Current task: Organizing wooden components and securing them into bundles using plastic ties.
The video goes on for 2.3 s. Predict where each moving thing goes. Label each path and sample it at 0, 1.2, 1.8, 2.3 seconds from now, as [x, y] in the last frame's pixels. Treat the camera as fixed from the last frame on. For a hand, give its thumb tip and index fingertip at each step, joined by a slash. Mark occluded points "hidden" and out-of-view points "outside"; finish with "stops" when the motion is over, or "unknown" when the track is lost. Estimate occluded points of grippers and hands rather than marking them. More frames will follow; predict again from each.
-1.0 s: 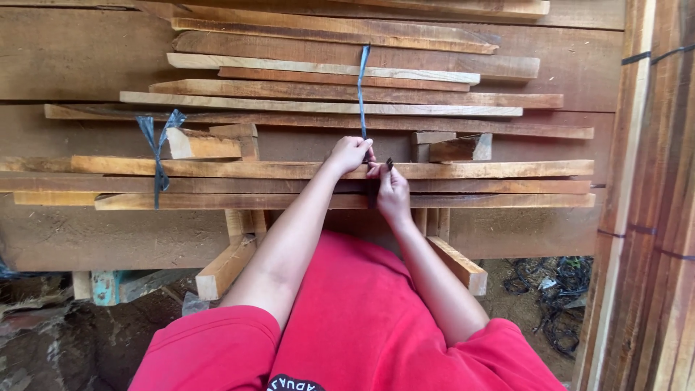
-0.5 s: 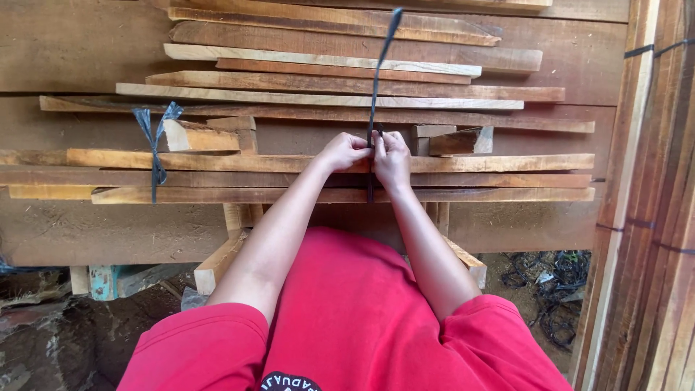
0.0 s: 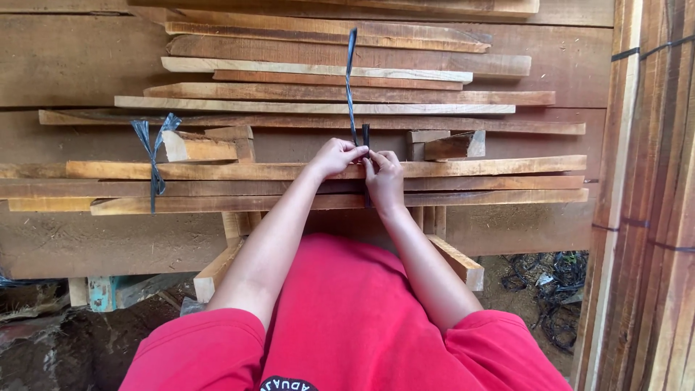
black plastic tie strip: [356, 139] [363, 139] [361, 130] [373, 141]
left hand: [366, 151]/[362, 161] [365, 135]/[366, 144] [370, 123]/[371, 136] [359, 154]/[364, 154]

